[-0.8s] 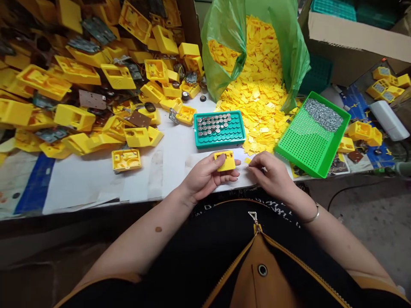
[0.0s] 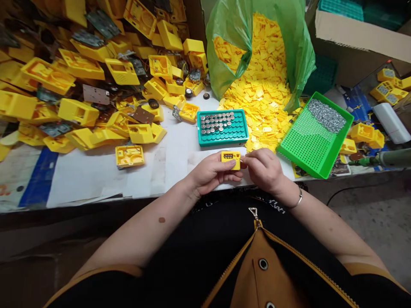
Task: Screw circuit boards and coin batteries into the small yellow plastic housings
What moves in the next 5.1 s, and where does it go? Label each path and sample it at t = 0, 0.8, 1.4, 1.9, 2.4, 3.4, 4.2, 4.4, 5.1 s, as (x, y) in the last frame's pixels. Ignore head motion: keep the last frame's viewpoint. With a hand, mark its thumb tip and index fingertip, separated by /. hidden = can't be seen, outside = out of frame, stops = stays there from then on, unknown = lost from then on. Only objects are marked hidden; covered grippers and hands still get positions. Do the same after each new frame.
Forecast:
small yellow plastic housing with cover: (231, 160) (234, 164) (227, 165) (274, 173) (284, 166) (288, 171) (270, 168) (266, 169) (270, 169)
electric screwdriver: (390, 158) (390, 158) (390, 158) outside outside outside outside outside (407, 161)
left hand: (241, 165)/(242, 161) (244, 177)/(241, 159) (229, 151)/(230, 155) (283, 168)/(280, 172) (294, 159)/(286, 166) (297, 176)/(291, 172) (279, 160)/(274, 167) (271, 157)/(271, 164) (276, 156)/(275, 163)
right hand: (246, 164)/(240, 164) (239, 165)/(239, 146) (270, 177)/(269, 161) outside (387, 103)/(365, 103) (377, 118)/(373, 110) unknown

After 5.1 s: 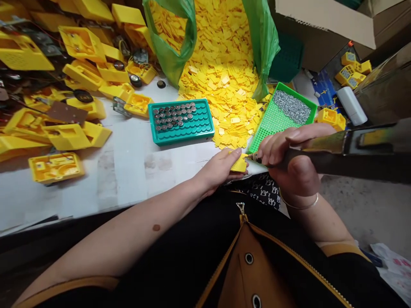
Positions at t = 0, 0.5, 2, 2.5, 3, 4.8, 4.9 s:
small yellow plastic housing with cover: (240, 163) (237, 168) (234, 165) (239, 173) (238, 170) hidden hidden
electric screwdriver: (344, 155) (355, 153) (359, 167) hidden hidden hidden hidden
left hand: (244, 149)/(245, 156) (243, 155)/(245, 160) (251, 167)/(246, 167) (244, 155)/(245, 158) (245, 155)/(244, 159) unknown
right hand: (291, 165)/(295, 142) (335, 165)/(333, 139) (373, 183)/(327, 148) unknown

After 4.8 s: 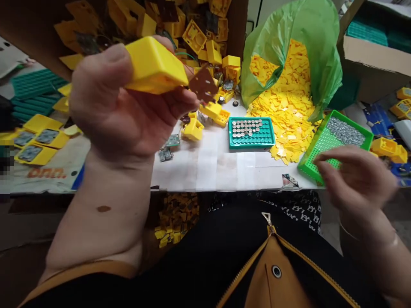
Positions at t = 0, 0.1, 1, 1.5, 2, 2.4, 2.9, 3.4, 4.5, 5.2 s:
open yellow plastic housing: (153, 66) (171, 75) (246, 177) (256, 185) (275, 174) (270, 180) (262, 174) (270, 187) (262, 171) (262, 172)
small brown and green circuit board: (204, 85) (221, 93) (261, 171) (262, 172) (281, 174) (279, 171) (278, 168) (276, 162) (270, 158) (268, 159)
small round black speaker: hidden hidden hidden hidden hidden (290, 171) (297, 170) (291, 168) (263, 174) (264, 177)
left hand: (125, 58)/(175, 44) (145, 69)/(195, 54) (258, 188)/(245, 167) (269, 192)/(254, 171) (261, 157)/(267, 158) (269, 175)/(260, 163) (272, 171)/(257, 161) (280, 202)/(278, 170) (261, 182)/(264, 163) (271, 181)/(261, 166)
right hand: (314, 166)/(318, 155) (271, 168)/(272, 145) (275, 175)/(266, 171) (273, 184)/(266, 178) (274, 192)/(272, 190) (293, 171)/(284, 170) (300, 169)/(294, 168) (292, 168)/(288, 165) (266, 177)/(265, 174) (277, 171)/(275, 154)

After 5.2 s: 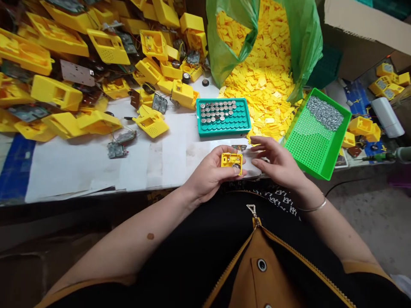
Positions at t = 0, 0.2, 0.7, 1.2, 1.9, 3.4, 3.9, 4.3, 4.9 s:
small brown and green circuit board: (241, 147) (246, 152) (247, 144) (251, 154) (245, 181) (241, 173) (240, 173) (238, 170) (239, 174)
left hand: (243, 172)/(234, 155) (247, 177)/(239, 160) (239, 164)/(237, 146) (252, 172)/(247, 154) (247, 164)/(245, 152) (235, 169)/(243, 149) (235, 172)/(241, 150) (241, 182)/(245, 152) (241, 183)/(246, 154)
right hand: (251, 161)/(249, 142) (248, 158)/(247, 152) (250, 148)/(251, 137) (255, 159)/(260, 158) (256, 185)/(251, 188) (251, 172)/(241, 170) (248, 175)/(240, 172) (245, 170)/(241, 168) (250, 174)/(242, 172)

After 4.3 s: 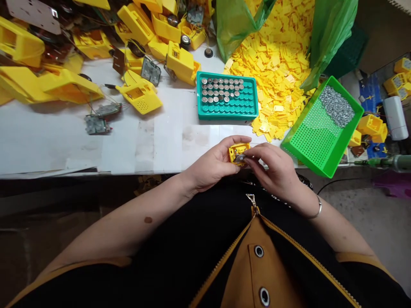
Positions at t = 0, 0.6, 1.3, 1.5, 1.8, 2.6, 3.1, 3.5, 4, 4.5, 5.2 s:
open yellow plastic housing: (239, 153) (241, 154) (242, 157) (240, 154) (241, 154) (241, 153) (241, 154) (260, 160) (284, 159) stops
electric screwdriver: (393, 162) (393, 162) (393, 162) (393, 162) (393, 162) (393, 162) (393, 162) (393, 162) outside outside outside
small brown and green circuit board: (241, 160) (242, 165) (239, 168) (238, 166) (239, 164) (242, 153) (241, 155) (260, 160) (284, 159) stops
left hand: (243, 173)/(251, 141) (244, 174)/(251, 143) (244, 178)/(254, 147) (236, 174)/(250, 141) (231, 178)/(251, 142) (244, 149)/(249, 141) (239, 150)/(247, 142) (261, 156)/(269, 150) (285, 156)/(289, 154) stops
right hand: (249, 161)/(245, 158) (254, 165)/(246, 163) (251, 175)/(241, 172) (251, 172)/(242, 168) (253, 167)/(242, 160) (249, 156)/(248, 146) (259, 157)/(256, 144) unknown

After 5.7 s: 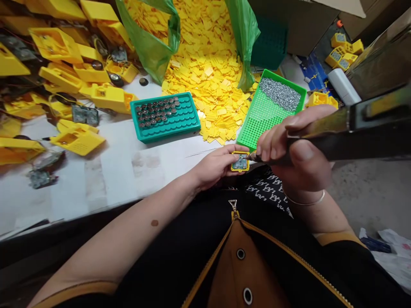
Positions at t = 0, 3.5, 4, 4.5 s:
open yellow plastic housing: (240, 162) hidden (194, 161) (180, 156)
electric screwdriver: (344, 135) (342, 148) stops

